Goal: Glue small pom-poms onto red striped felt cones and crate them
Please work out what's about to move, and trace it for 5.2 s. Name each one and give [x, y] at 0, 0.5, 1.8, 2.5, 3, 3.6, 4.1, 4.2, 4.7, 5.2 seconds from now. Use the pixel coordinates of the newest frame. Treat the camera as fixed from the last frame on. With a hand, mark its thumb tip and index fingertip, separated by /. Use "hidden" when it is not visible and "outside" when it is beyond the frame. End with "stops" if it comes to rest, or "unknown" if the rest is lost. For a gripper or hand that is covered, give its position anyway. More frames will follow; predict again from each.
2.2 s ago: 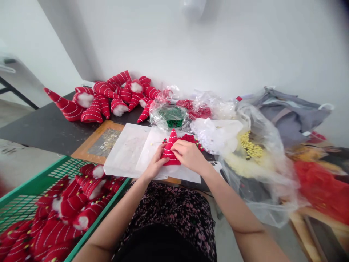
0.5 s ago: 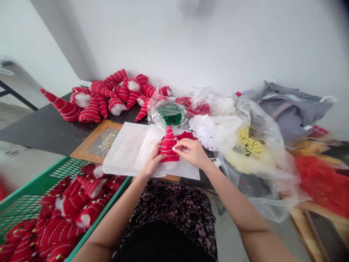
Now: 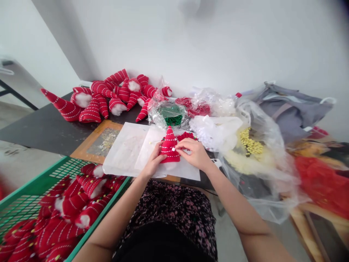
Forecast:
small white pom-pom: [173, 149] [172, 149] [173, 149] [172, 149] [171, 149] [166, 147] hidden hidden hidden [172, 149]
small yellow pom-pom: hidden hidden hidden hidden [193, 145] [174, 147] [171, 148] [170, 149] [168, 151] [166, 152]
right hand: [177, 148]/[174, 151] [177, 149]/[172, 150] [175, 152]/[171, 152] [204, 144]/[197, 144] [197, 146]/[193, 147] [175, 148]/[172, 148] [175, 147]/[172, 149] [172, 150]/[168, 153] [168, 151]/[162, 152] [179, 146]/[176, 147]

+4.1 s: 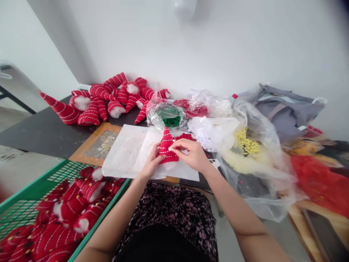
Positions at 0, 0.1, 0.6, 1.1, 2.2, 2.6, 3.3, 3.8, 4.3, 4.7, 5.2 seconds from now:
small white pom-pom: hidden hidden hidden [171, 150] [169, 149] [167, 149] [165, 149] [165, 149] [166, 149] [168, 150] [163, 149]
small yellow pom-pom: [170, 149] [169, 150] [166, 152] [165, 153] [162, 153] [159, 153] [158, 153] [158, 153] [159, 153] [161, 154] [156, 152]
small yellow pom-pom: hidden hidden hidden hidden hidden hidden hidden hidden [178, 142] [167, 140] [169, 141]
right hand: [174, 148]/[171, 150] [171, 150]/[166, 154] [167, 152]/[161, 153] [178, 147]/[174, 148] [175, 149]/[175, 150] [173, 148]/[172, 149] [172, 147]/[171, 147] [188, 156]/[187, 156] [179, 144]/[179, 143] [169, 141]/[167, 144] [174, 148]/[174, 149]

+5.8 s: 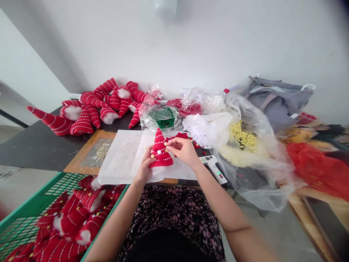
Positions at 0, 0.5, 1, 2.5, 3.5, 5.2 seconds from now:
small white pom-pom: [159, 152] [163, 154] [165, 154] [166, 154] hidden hidden
small yellow pom-pom: [152, 156] [156, 158] [159, 159] [159, 158] hidden hidden
left hand: [155, 158]/[157, 146] [159, 160]/[158, 147] [161, 161]/[159, 147] stops
right hand: [166, 148]/[166, 148] [165, 145]/[163, 147] [166, 143]/[161, 143] [173, 139]/[172, 139] [162, 153]/[159, 146] [169, 126]/[170, 124]

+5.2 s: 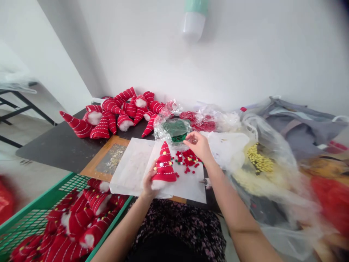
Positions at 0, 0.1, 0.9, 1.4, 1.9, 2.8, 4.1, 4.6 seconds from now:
small white pom-pom: hidden [163, 165] [167, 167] [169, 169] [170, 169] [172, 171] [167, 166] [171, 167]
small yellow pom-pom: hidden [156, 169] [160, 170] [161, 171] [162, 172] [163, 173] [160, 170] [164, 171]
small yellow pom-pom: hidden [166, 154] [169, 155] [172, 157] [173, 157] [175, 158] [169, 154] hidden
small green pom-pom: [184, 140] [178, 150] [171, 161] [173, 163] [174, 163] [176, 165] [172, 163] [176, 163]
small green pom-pom: hidden hidden [176, 152] [170, 148] [172, 150] [174, 152] [168, 150] [172, 151]
right hand: [183, 141]/[184, 139] [178, 153]/[180, 152] [177, 153]/[181, 155] [169, 148]/[170, 150] [180, 151]/[178, 152] [180, 157]/[180, 157] [177, 166]/[175, 169] [180, 158]/[175, 155]

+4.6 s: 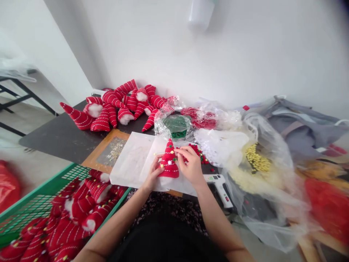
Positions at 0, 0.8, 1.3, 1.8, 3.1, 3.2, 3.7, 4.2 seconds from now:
red striped felt cone: [169, 162] [167, 162] [155, 170] [144, 177] [73, 198] [49, 208] hidden hidden
small white pom-pom: [170, 162] [171, 162] [158, 165] [145, 168] hidden hidden hidden hidden
small yellow pom-pom: [162, 166] [163, 167] [147, 171] [132, 174] hidden hidden hidden hidden
small green pom-pom: [174, 159] [174, 158] [160, 165] [145, 171] hidden hidden hidden hidden
small green pom-pom: [171, 147] hidden hidden [147, 151] hidden hidden hidden hidden
right hand: [179, 154]/[174, 152] [193, 151]/[201, 144] [238, 159]/[243, 157] [215, 166]/[214, 169] [201, 155]/[197, 152] [201, 157]/[196, 153] [209, 167]/[201, 161] [211, 165]/[202, 158]

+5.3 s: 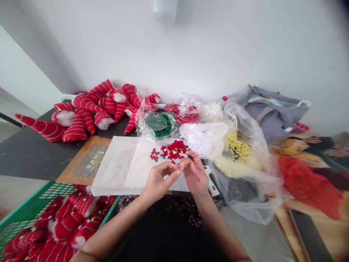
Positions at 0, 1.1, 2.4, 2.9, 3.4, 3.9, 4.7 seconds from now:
left hand: [182, 171]/[179, 174] [167, 164]/[169, 164] [164, 155]/[164, 163] [170, 160]/[170, 159] [176, 165]/[172, 169] [176, 163]/[173, 163] [168, 161]/[169, 166]
right hand: [192, 164]/[187, 155] [187, 175]/[176, 181] [184, 179]/[170, 180] [187, 178]/[178, 172] [186, 174]/[180, 180] [185, 174]/[180, 177] [185, 179]/[177, 176]

